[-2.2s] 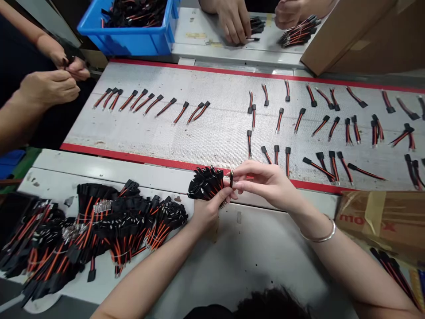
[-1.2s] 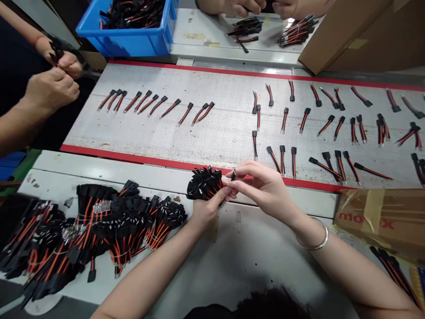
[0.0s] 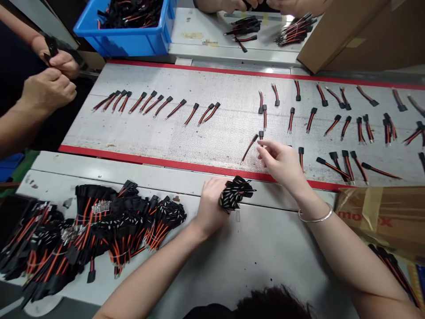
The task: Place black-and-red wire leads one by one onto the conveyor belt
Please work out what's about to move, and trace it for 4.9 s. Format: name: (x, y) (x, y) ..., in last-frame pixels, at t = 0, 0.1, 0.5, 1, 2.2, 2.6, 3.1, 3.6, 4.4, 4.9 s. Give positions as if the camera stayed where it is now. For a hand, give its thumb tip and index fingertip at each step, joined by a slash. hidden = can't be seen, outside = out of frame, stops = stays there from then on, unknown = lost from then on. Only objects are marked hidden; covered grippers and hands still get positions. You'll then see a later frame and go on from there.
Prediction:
bunch of black-and-red wire leads: (234, 194) (228, 191) (206, 185) (203, 183) (205, 182) (204, 180) (204, 179) (202, 182) stops
black-and-red wire lead: hidden hidden (229, 181) (230, 179) (260, 150) (293, 154) stops
black-and-red wire lead: hidden hidden hidden hidden hidden (234, 179) (234, 177) (234, 181) (246, 150) (246, 150)
left hand: (236, 193)/(237, 194) (235, 190)/(236, 192) (230, 185)/(228, 201) (226, 184)/(226, 194) (227, 182)/(227, 181) (226, 181)/(227, 184) (226, 180)/(227, 184) (225, 181)/(227, 183) (225, 180)/(226, 178) (232, 182)/(231, 190)
right hand: (257, 148)/(255, 150) (258, 149)/(255, 150) (231, 190)/(227, 176) (225, 184)/(226, 184) (253, 147)/(254, 153) (233, 188)/(227, 181) (234, 185)/(229, 181) (227, 186)/(220, 185) (257, 144)/(258, 156) (228, 185)/(226, 179)

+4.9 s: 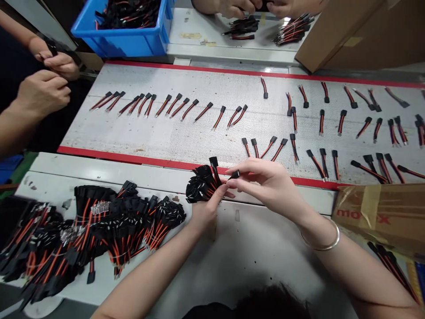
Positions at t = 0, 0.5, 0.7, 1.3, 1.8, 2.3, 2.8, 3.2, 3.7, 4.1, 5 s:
bunch of black-and-red wire leads: (204, 183) (203, 183) (204, 183) (208, 185) (207, 190) (206, 190) (219, 188) (211, 191) (206, 186) (203, 188) (200, 182)
black-and-red wire lead: (232, 176) (232, 176) (232, 174) (241, 145) stops
black-and-red wire lead: hidden hidden hidden hidden hidden hidden (243, 138) (250, 147) (241, 147) stops
left hand: (231, 181)/(230, 189) (229, 181)/(230, 191) (229, 182)/(229, 183) (229, 184)/(234, 191) (225, 188)/(224, 189) unknown
right hand: (227, 184)/(225, 178) (227, 180)/(226, 179) (225, 182)/(230, 185) (239, 161)/(234, 157) (228, 185)/(224, 184) (222, 184)/(224, 188) (229, 145)/(234, 154) (240, 142)/(250, 158) (227, 186)/(225, 174) (222, 177)/(224, 183) (223, 156)/(232, 159)

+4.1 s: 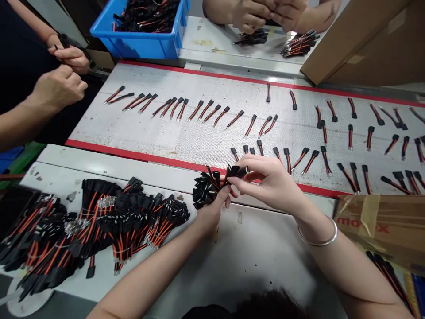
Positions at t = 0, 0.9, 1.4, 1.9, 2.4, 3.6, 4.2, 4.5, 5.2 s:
black-and-red wire lead: hidden (233, 154) (229, 164) stops
black-and-red wire lead: hidden hidden hidden hidden hidden hidden hidden (243, 135) (248, 145)
left hand: (230, 181)/(231, 200) (228, 181)/(229, 183) (236, 186)/(234, 202) (234, 185)/(235, 190) (229, 195)/(227, 193) (233, 184)/(232, 197) (233, 184)/(232, 197) (226, 178)/(230, 182) (225, 178)/(223, 184)
right hand: (230, 177)/(231, 184) (231, 158)/(239, 162) (236, 183)/(235, 188) (239, 186)/(238, 187) (241, 191)/(232, 200) (239, 190)/(235, 183) (232, 189)/(231, 187) (236, 143)/(250, 146) (242, 146)/(247, 149)

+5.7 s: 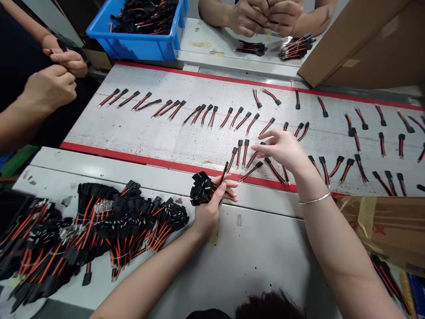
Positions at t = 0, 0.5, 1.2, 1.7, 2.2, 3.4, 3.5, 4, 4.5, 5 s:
bunch of black-and-red wire leads: (203, 189) (204, 191) (204, 191) (203, 189) (202, 193) (202, 193) (202, 193) (207, 182) (214, 191) (205, 194)
black-and-red wire lead: (251, 171) (255, 172) (282, 161) (263, 172) (229, 184) (228, 186) (229, 187) hidden hidden hidden
black-and-red wire lead: (253, 158) (301, 164) stops
black-and-red wire lead: (224, 172) (227, 178) (226, 179) (224, 178) (223, 179) (240, 147) stops
left hand: (226, 182)/(229, 176) (228, 183)/(231, 186) (228, 183)/(230, 184) (228, 186)/(228, 181) (231, 187)/(226, 182) (223, 183)/(227, 194) (224, 183)/(227, 197) (232, 182)/(230, 171) (240, 194)/(231, 214) (230, 189)/(232, 196)
right hand: (251, 148)/(257, 140) (261, 171)/(254, 172) (265, 156)/(259, 142) (248, 168)/(253, 165) (233, 181)/(236, 178) (236, 191)/(228, 181) (231, 200)/(225, 185) (244, 150)/(248, 155) (237, 200)/(225, 182) (235, 199)/(231, 197)

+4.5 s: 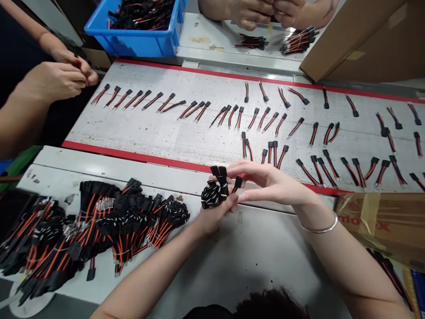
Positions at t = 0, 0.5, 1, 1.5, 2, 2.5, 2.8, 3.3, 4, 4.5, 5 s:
bunch of black-and-red wire leads: (215, 189) (206, 191) (206, 188) (212, 194) (212, 198) (210, 194) (209, 200) (203, 187) (214, 191) (212, 187) (209, 201)
black-and-red wire lead: hidden hidden hidden hidden hidden hidden hidden (246, 142) (248, 151) stops
left hand: (241, 191)/(232, 211) (231, 186)/(233, 193) (229, 183)/(232, 185) (233, 182)/(236, 192) (232, 189)/(233, 198) (230, 188)/(232, 197) (232, 188)/(234, 188) (224, 179)/(229, 175) (232, 185)/(238, 183) (235, 182)/(238, 181) (234, 187)/(233, 198)
right hand: (238, 197)/(225, 179) (235, 195)/(232, 193) (232, 194)/(227, 187) (242, 159)/(239, 155) (238, 203)/(221, 186) (225, 195)/(224, 189) (221, 191)/(217, 189) (229, 143)/(234, 145) (244, 147)/(249, 153) (259, 148)/(266, 156) (234, 197)/(225, 186)

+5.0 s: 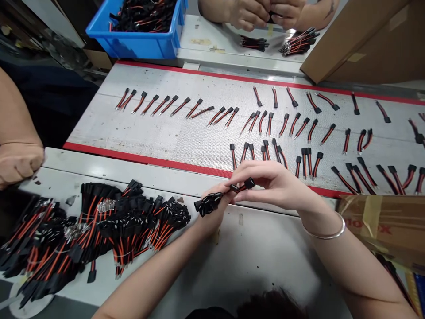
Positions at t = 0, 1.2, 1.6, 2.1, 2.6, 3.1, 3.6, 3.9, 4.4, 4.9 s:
bunch of black-and-red wire leads: (210, 203) (208, 185) (208, 189) (206, 190) (206, 189) (210, 182) (208, 198) (208, 201) (209, 198) (210, 198)
black-and-red wire lead: hidden (232, 156) (218, 156) stops
black-and-red wire lead: hidden (242, 152) (229, 146) stops
black-and-red wire lead: hidden hidden (228, 177) (233, 183) (233, 181) (239, 148) stops
left hand: (235, 188)/(234, 200) (232, 180)/(234, 181) (228, 180)/(233, 186) (230, 184)/(231, 198) (229, 184)/(232, 197) (227, 182)/(242, 189) (236, 191)/(231, 201) (240, 198)/(229, 203) (238, 194)/(232, 201) (237, 195)/(234, 196)
right hand: (234, 199)/(226, 189) (228, 155)/(231, 160) (225, 146)/(231, 153) (234, 191)/(225, 184) (232, 195)/(223, 185) (234, 142)/(233, 148) (236, 205)/(221, 189) (237, 208)/(222, 199) (228, 203)/(215, 197) (222, 204)/(215, 203)

